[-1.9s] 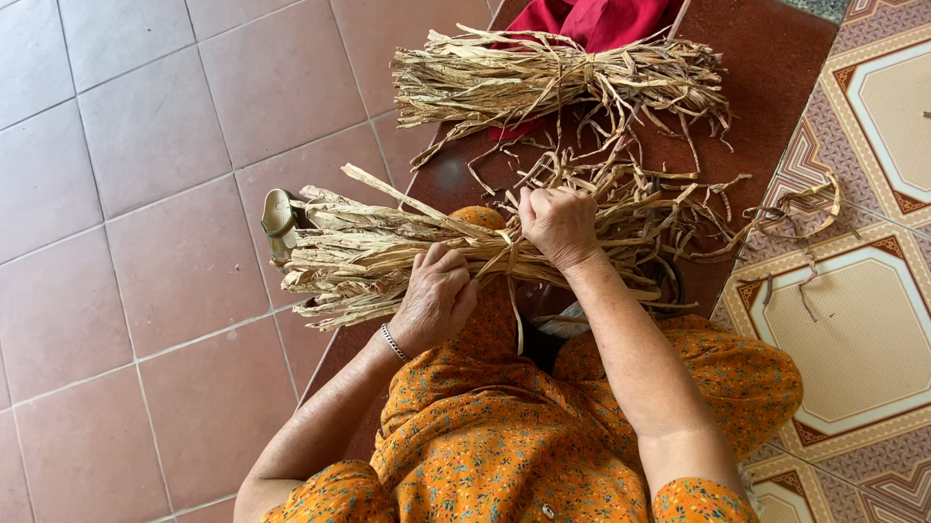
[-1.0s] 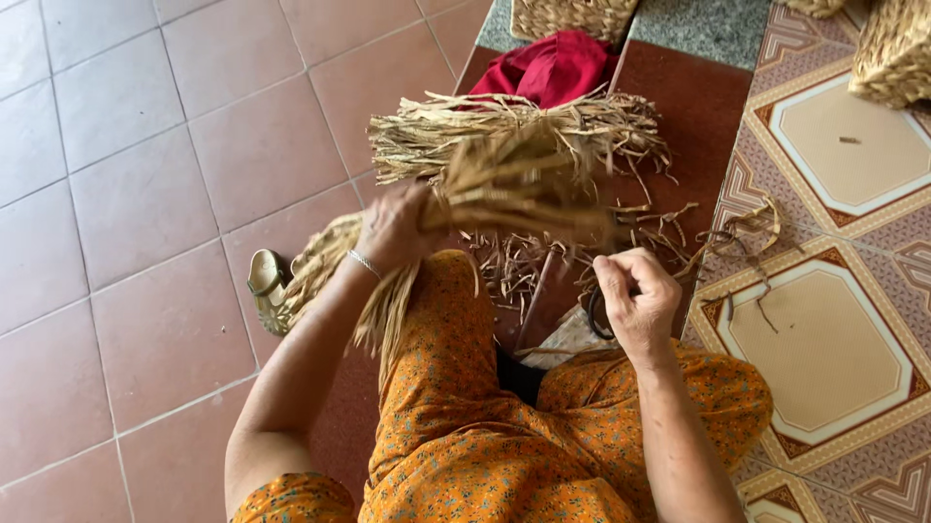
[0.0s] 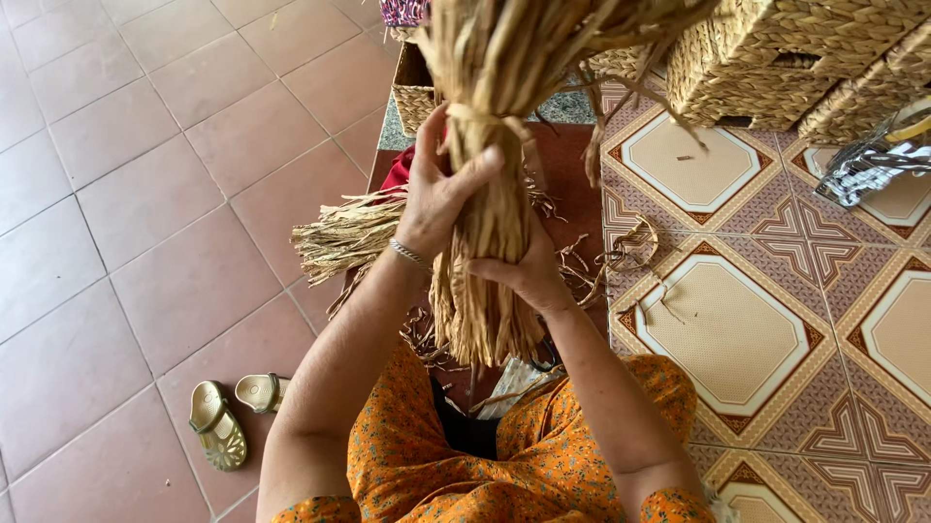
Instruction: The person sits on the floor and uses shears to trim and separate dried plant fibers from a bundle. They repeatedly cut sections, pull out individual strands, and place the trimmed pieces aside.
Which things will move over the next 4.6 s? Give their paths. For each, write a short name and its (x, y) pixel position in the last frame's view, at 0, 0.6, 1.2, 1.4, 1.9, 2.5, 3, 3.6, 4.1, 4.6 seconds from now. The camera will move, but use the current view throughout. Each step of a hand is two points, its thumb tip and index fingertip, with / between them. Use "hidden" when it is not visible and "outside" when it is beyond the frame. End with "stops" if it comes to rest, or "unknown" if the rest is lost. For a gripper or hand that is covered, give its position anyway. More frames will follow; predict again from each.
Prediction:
tied bundle of dried fibers: (492, 145) (511, 161) (265, 238) (126, 344) outside outside stops
large bundle of dried fibers: (364, 232) (364, 232) (364, 232) (364, 232) (364, 232) (364, 232) (364, 232) (364, 232) (388, 142) (378, 88)
left hand: (490, 168)/(449, 113) (505, 317)/(471, 238) (274, 312)/(253, 280) (158, 383)/(111, 368) outside outside (270, 345)/(270, 335) (430, 242)/(426, 206) (438, 244)/(426, 222) (466, 232)/(454, 211)
right hand: (471, 266)/(492, 196) (500, 232)/(508, 203) (494, 244)/(479, 247) (483, 266)/(474, 271) (484, 284)/(480, 289) (516, 273)/(514, 280) (544, 288)/(542, 286) (520, 317)/(518, 319) (508, 327)/(505, 330) (518, 318)/(514, 317)

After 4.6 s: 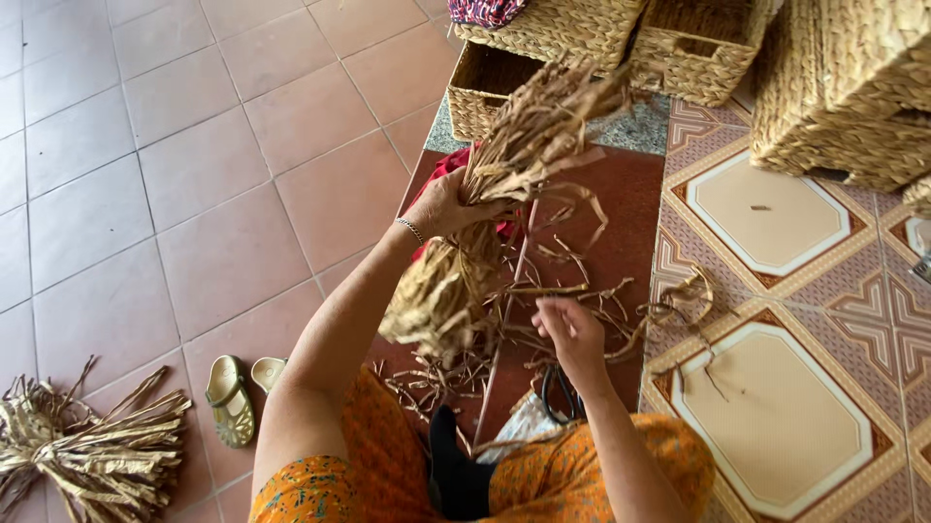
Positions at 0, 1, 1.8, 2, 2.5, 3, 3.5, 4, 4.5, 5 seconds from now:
large bundle of dried fibers: (487, 203) (514, 254) (537, 250) (529, 243) (520, 246) (528, 254) (565, 263) (557, 256) (522, 269) (497, 261)
curled fiber tie strand: hidden hidden hidden hidden hidden hidden (534, 290) (531, 281) (523, 297) (800, 300)
left hand: (503, 210)/(492, 183) (539, 256)/(549, 228) (550, 282)/(552, 242) (545, 268)/(548, 251) (532, 264)/(538, 249) (540, 279)/(547, 237) (553, 320)/(553, 257) (555, 285)/(552, 269) (526, 279)/(524, 244) (490, 258)/(480, 249)
right hand: (542, 310)/(538, 307) (551, 299)/(564, 300) (588, 298)/(594, 293) (599, 280)/(615, 279) (652, 338)/(676, 321) (543, 301)/(543, 294) (564, 297)/(563, 280) (564, 289)/(576, 287) (529, 323)/(530, 323) outside

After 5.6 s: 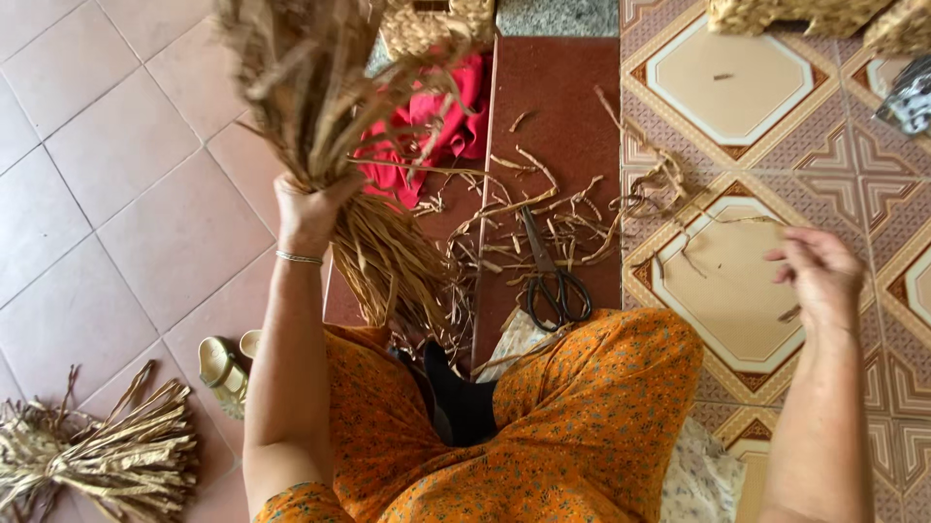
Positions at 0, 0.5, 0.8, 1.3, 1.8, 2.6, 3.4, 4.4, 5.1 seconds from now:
large bundle of dried fibers: (332, 167) (292, 148) (304, 150) (374, 148) (504, 166) (514, 206) stops
curled fiber tie strand: (756, 222) (711, 248) stops
small bunch of fiber strands: hidden hidden hidden hidden (812, 233) (538, 265) (510, 299) (498, 269) (497, 307)
left hand: (359, 179)/(350, 164) (316, 156)/(299, 130) (324, 169)/(312, 150) (378, 173)/(359, 161) (531, 187)/(498, 158) (492, 283)/(499, 272) (478, 317)/(479, 315) (466, 288)/(470, 286) (494, 235)/(502, 195)
right hand: (787, 242)/(784, 231) (601, 248)/(603, 249) (496, 274)/(473, 257) (528, 251)/(524, 243) (817, 259)/(807, 247) (584, 265)/(581, 265) (542, 255)/(522, 260) (524, 262)/(512, 258) (526, 251)/(512, 255)

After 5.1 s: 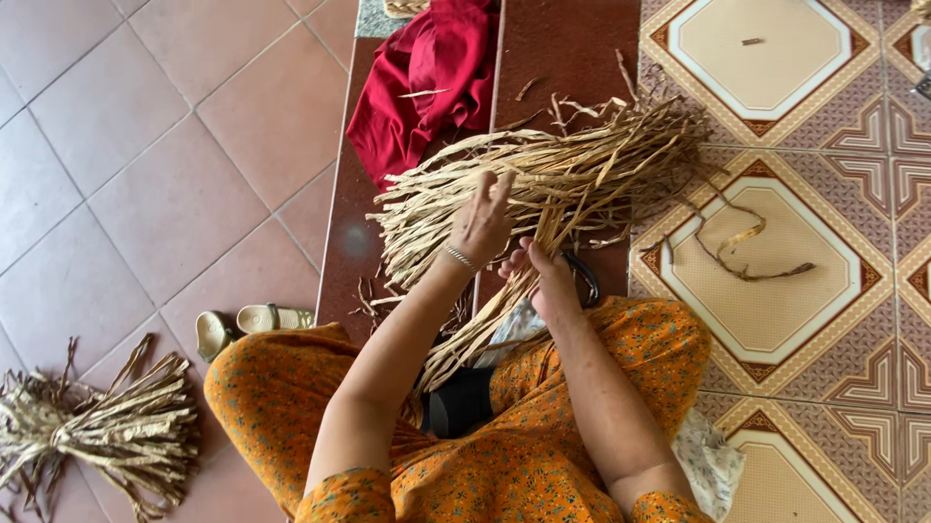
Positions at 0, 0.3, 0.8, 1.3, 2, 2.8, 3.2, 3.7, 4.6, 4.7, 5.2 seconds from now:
small bunch of fiber strands: (502, 302) (519, 326) (796, 408) (698, 276) (587, 202) (609, 221) (499, 201) (498, 216) (454, 210) (362, 215) (426, 235)
short brown fiber strand: (498, 350) (498, 350) (498, 350) (498, 350) (498, 350) (498, 350) (498, 350) (530, 337) (510, 266) (519, 254) (605, 273)
left hand: (499, 219)/(509, 174) (525, 195)/(529, 184) (509, 190)/(508, 189) (598, 288)/(606, 212) (541, 299)/(533, 253) (502, 316)/(500, 310) (473, 283)/(471, 288) (480, 298)/(478, 304) (431, 295)/(427, 303) (387, 282)/(392, 285) (459, 252)/(467, 255)
right hand: (534, 241)/(519, 244) (566, 242)/(542, 250) outside (782, 219)/(755, 215) (488, 285)/(496, 259) (643, 157)/(620, 167) (511, 326)/(514, 312) (505, 312)/(496, 310) (581, 272)/(579, 268) (627, 239)/(629, 237) (523, 296)/(505, 290)

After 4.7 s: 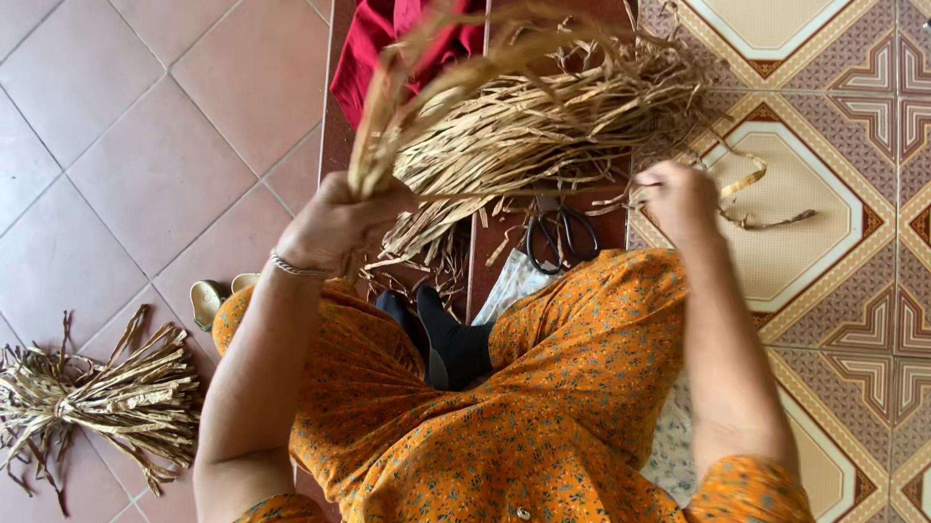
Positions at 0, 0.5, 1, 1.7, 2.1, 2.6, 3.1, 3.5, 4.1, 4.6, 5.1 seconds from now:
small bunch of fiber strands: (381, 131) (442, 162) (482, 193) (525, 198) (568, 168) (496, 175) (424, 153) (404, 144) (366, 134) (388, 131) (378, 138)
black-handled shears: (556, 228) (556, 228) (556, 228) (556, 228) (556, 228) (556, 228) (562, 228) (566, 218) (566, 283) (495, 249) (487, 264)
short brown fiber strand: (531, 192) (616, 210) (616, 210) (616, 210) (616, 210) (616, 210) hidden hidden hidden hidden hidden
left hand: (407, 202)/(411, 206) (475, 179)/(482, 183) (513, 239)/(516, 258) (408, 295)/(406, 297) (421, 290)/(414, 241) (506, 195)/(491, 181) (433, 156)/(448, 165) (417, 156)/(421, 152) (380, 138)/(386, 124) (411, 148)/(406, 139) (397, 144)/(392, 138)
right hand: (638, 174)/(640, 172) (541, 218)/(521, 218) (539, 230)/(492, 234) (563, 124)/(545, 141) (561, 145)/(537, 164) (453, 222)/(469, 194) (564, 244)/(576, 234) (578, 237)/(585, 215) (586, 267)/(560, 280) (517, 252)/(486, 220) (497, 270)/(485, 228)

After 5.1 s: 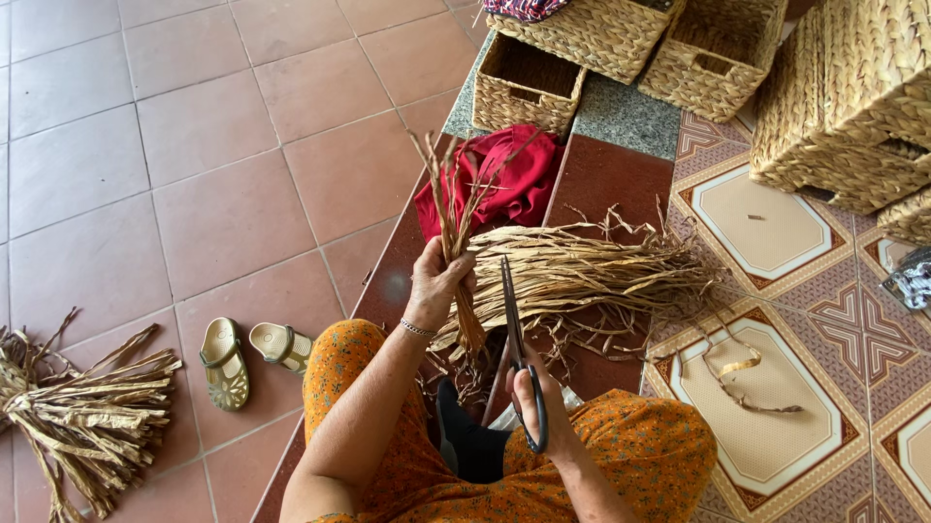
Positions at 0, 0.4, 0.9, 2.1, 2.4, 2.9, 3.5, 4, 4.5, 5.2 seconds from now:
small bunch of fiber strands: (457, 244) (470, 246) (474, 257) (477, 265) (473, 274) (475, 299) (436, 252) (430, 201) (545, 212) (803, 444)
black-handled shears: (521, 360) (519, 341) (534, 329) (562, 332) (582, 349) (579, 352) (542, 355) (547, 347) (562, 362) (562, 362)
left hand: (470, 253)/(466, 247) (481, 262)/(479, 256) (476, 266)/(480, 270) (483, 277)/(490, 278) (483, 285)/(488, 283) (493, 305)/(496, 296) (467, 272)/(457, 234) (449, 187)/(460, 187) (564, 204)/(575, 212) (690, 333)/(693, 265)
right hand: (522, 372)/(513, 339) (518, 350)/(501, 335) (545, 339)/(518, 314) (560, 346)/(546, 321) (583, 376)/(576, 326) (573, 365)/(571, 328) (531, 358)/(553, 343) (535, 369)/(568, 344) (473, 381)/(532, 306) (760, 494)/(777, 478)

